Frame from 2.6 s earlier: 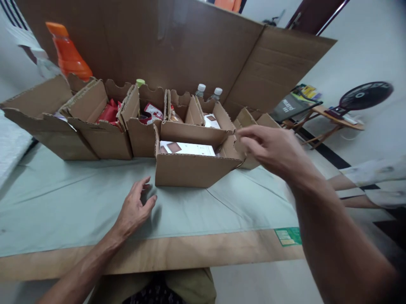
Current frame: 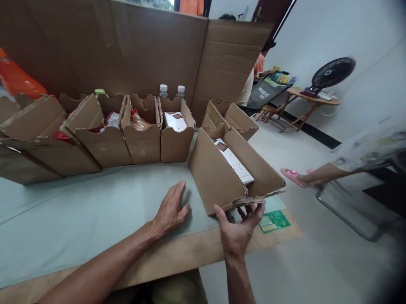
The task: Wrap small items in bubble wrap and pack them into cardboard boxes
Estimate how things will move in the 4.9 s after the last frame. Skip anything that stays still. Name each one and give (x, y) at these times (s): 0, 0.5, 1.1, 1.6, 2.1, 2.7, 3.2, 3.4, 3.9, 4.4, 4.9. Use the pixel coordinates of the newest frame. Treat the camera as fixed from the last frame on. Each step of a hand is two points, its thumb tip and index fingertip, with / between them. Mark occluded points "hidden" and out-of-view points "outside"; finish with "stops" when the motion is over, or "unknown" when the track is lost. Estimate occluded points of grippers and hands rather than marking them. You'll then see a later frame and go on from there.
cardboard box with white carton: (228, 171) (218, 166) (213, 152) (210, 143) (207, 129) (202, 128) stops
cardboard box with white carton: (176, 129) (176, 129) (176, 129) (176, 129) (176, 129) (178, 143) (214, 216) (183, 192) (133, 157) (124, 159) (124, 159)
left hand: (184, 205)/(185, 182) (184, 206)/(187, 182) (184, 206)/(187, 184) (183, 206)/(187, 186) (184, 205)/(188, 184) (166, 187)/(156, 166) (166, 224)/(159, 192) (145, 210)/(141, 189) (105, 195)/(97, 177) outside outside
right hand: (215, 204)/(261, 198) (199, 197)/(242, 190) unknown

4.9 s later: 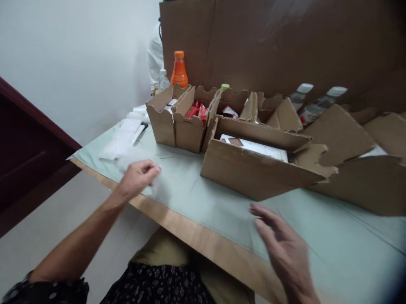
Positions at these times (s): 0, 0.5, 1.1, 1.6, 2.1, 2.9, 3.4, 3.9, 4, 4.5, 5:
bubble wrap sheet: (138, 169) (223, 227) (234, 232) (216, 230) (212, 239) (214, 215) (214, 218) (212, 218) (208, 216) (212, 236) (283, 233)
left hand: (159, 169)/(156, 174) (202, 223)/(209, 220) (206, 227)/(216, 223) (185, 206)/(186, 207) (203, 229)/(225, 221) (201, 235)/(208, 216) (205, 225)/(210, 218) (205, 217)/(210, 212) (203, 213)/(206, 205) (211, 234)/(210, 210) (231, 192)/(243, 164)
right hand: (254, 219)/(251, 207) (270, 239)/(274, 222) (273, 254)/(267, 236) (259, 246)/(257, 238) (225, 295)/(216, 275) (230, 254)/(217, 242) (232, 249)/(226, 237) (226, 237)/(220, 223) (222, 233)/(216, 220) (229, 251)/(227, 231) (315, 238)/(300, 227)

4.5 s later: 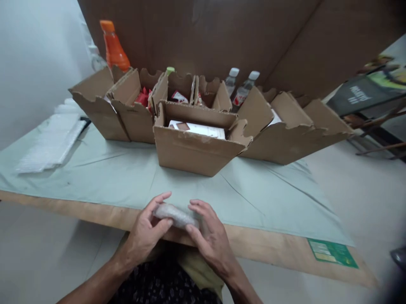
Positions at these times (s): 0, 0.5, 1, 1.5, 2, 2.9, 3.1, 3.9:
bubble wrap sheet: (177, 216) (225, 196) (174, 192) (155, 189) (129, 150) (120, 149) stops
bubble wrap sheet: hidden hidden hidden hidden hidden (30, 137) (95, 175) (201, 188)
left hand: (171, 216)/(170, 194) (177, 173)/(180, 144) (170, 188)/(172, 187) (145, 184)/(149, 187) (107, 149)/(110, 146) (34, 147)/(44, 153) (121, 185)/(134, 179) (160, 176)/(153, 162)
right hand: (188, 225)/(185, 209) (239, 193)/(231, 188) (180, 189)/(177, 185) (160, 185)/(158, 187) (162, 183)/(159, 176) (155, 191)/(155, 189) (137, 210)/(146, 178) (246, 193)/(250, 184)

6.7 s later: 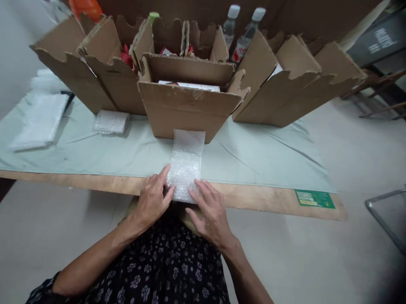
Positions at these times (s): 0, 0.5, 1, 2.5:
bubble wrap sheet: (186, 167) (182, 170) (182, 167) (262, 75)
left hand: (171, 185)/(169, 165) (171, 180)/(174, 172) (172, 173)/(174, 165) (162, 99)/(164, 74)
right hand: (192, 206)/(189, 192) (193, 194)/(192, 183) (187, 182)/(184, 171) (273, 75)/(277, 56)

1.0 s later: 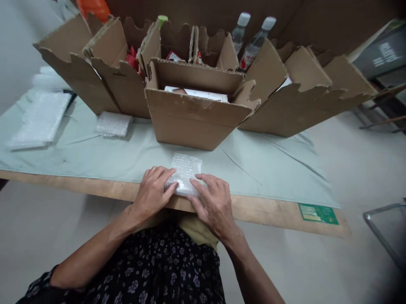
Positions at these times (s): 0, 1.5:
bubble wrap sheet: (185, 175) (277, 87)
left hand: (174, 180)/(176, 172) (168, 105)/(172, 80)
right hand: (189, 191)/(187, 179) (291, 88)/(295, 68)

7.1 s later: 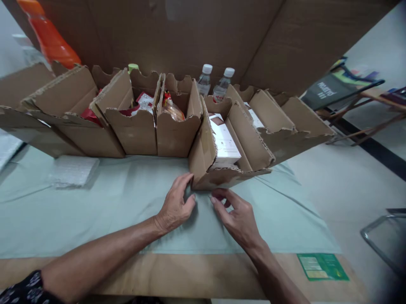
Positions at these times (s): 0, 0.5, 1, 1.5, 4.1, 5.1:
cardboard box with white carton: (226, 145) (215, 118) stops
cardboard box with cracker packet: (178, 117) (178, 117) (174, 119) (228, 232) (157, 201) (157, 201)
bubble wrap sheet: (74, 172) (74, 172) (74, 172) (74, 172) (48, 192) outside
left hand: (190, 195)/(194, 175) (192, 200)/(197, 177) (182, 192)/(184, 174) (145, 248)/(135, 207) (26, 194)/(33, 200) unknown
right hand: (214, 196)/(212, 196) (209, 167)/(207, 158) (184, 137)/(179, 134) outside/(339, 265) (215, 224)/(211, 218) outside/(165, 257)

